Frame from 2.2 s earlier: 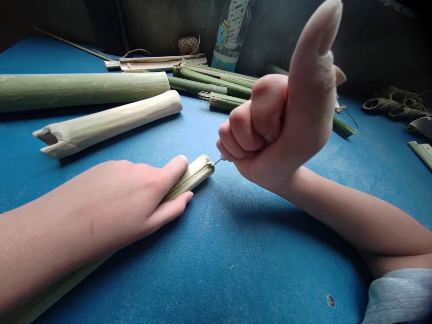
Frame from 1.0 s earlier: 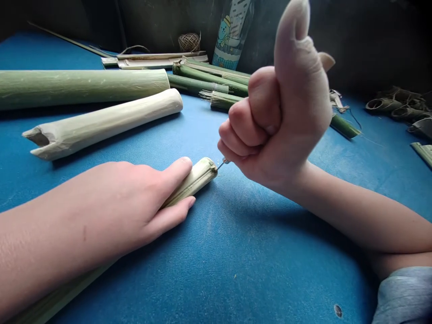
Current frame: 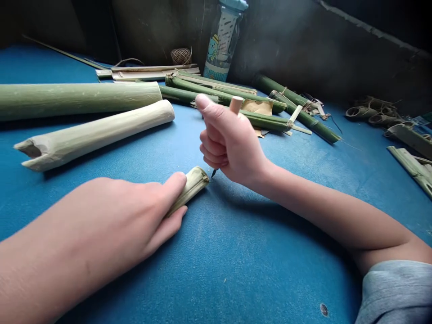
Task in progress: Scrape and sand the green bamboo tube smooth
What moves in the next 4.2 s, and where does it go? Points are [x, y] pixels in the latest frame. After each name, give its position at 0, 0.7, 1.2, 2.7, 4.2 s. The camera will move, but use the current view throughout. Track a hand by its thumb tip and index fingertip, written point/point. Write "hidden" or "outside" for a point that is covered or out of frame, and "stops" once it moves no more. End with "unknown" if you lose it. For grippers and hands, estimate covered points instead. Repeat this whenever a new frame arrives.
pale green scraped bamboo tube: [138, 236] [154, 231] [156, 230] [156, 234] [157, 240]
wooden-handled carving knife: [225, 140] [267, 135] [259, 140] [267, 150] [236, 164]
left hand: [177, 204]/[165, 200] [166, 228]/[196, 194] [163, 232]/[197, 191] [166, 229]/[186, 206] [167, 225]/[188, 206]
right hand: [186, 85]/[232, 134] [192, 90]/[251, 146] [226, 98]/[271, 150] unknown

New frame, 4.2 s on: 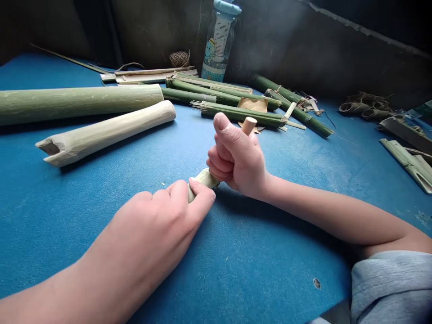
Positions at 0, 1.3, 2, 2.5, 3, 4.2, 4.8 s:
pale green scraped bamboo tube: [165, 225] [164, 220] [164, 218] [165, 219] [159, 216] [109, 245] [120, 231]
wooden-handled carving knife: [234, 153] [253, 144] [260, 145] [258, 160] [258, 184] [220, 109] [220, 109]
brown sandpaper sheet: [253, 107] [253, 107] [253, 107] [253, 107] [253, 107] [281, 57] [223, 170]
left hand: [174, 211]/[191, 196] [181, 202]/[186, 199] [179, 203]/[191, 188] [180, 204]/[194, 186] [189, 196]/[190, 185] [189, 191]/[172, 192] [170, 202]/[155, 200]
right hand: [213, 110]/[242, 155] [248, 78]/[261, 145] [235, 71]/[264, 149] [241, 100]/[260, 171] [245, 192]/[250, 211] [304, 27]/[293, 38] [203, 189]/[194, 137]

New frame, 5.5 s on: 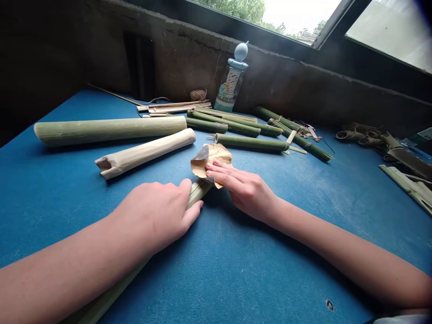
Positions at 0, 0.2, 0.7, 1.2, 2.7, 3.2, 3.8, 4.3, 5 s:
pale green scraped bamboo tube: [161, 225] [167, 227] [162, 230] [163, 230] [188, 219] [184, 233] [191, 213] [191, 217] [191, 216]
wooden-handled carving knife: [233, 134] [233, 134] [233, 134] [233, 134] [233, 134] [233, 134] [233, 134] [230, 134] [236, 148]
brown sandpaper sheet: [211, 162] [234, 153] [211, 169] [218, 167] [215, 176] [225, 168] [265, 102] [266, 122] [266, 122]
thin dark green bamboo stick with frayed end: [251, 143] [251, 143] [251, 143] [251, 143] [251, 143] [251, 143] [251, 143] [251, 143] [253, 152]
left hand: [196, 201]/[180, 203] [199, 205]/[182, 206] [199, 207]/[182, 206] [200, 205]/[183, 206] [196, 215]/[182, 215] [187, 231]/[174, 234] [188, 226]/[175, 228] [188, 229]/[174, 230] [189, 230]/[174, 230]
right hand: [231, 181]/[205, 175] [241, 166]/[223, 159] [236, 178]/[208, 171] [215, 195]/[200, 182] [224, 193]/[202, 184] [221, 207]/[195, 199] [265, 110]/[258, 108] [227, 133]/[226, 126] [249, 158]/[249, 149]

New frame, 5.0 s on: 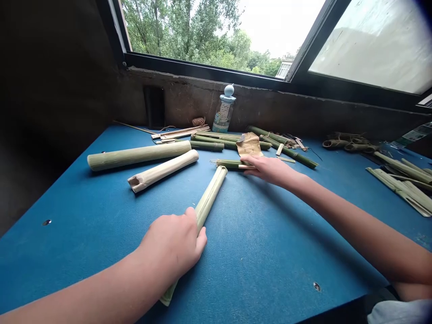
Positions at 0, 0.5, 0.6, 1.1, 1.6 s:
pale green scraped bamboo tube: [200, 218] [200, 219] [199, 217] [197, 203] [216, 217]
wooden-handled carving knife: [233, 163] [267, 143] [280, 136] [264, 181] [251, 219]
thin dark green bamboo stick with frayed end: [244, 166] [253, 153] stops
left hand: [199, 227]/[188, 229] [200, 227]/[187, 228] [200, 227]/[186, 229] [203, 208]/[184, 220] [228, 245]/[212, 256]

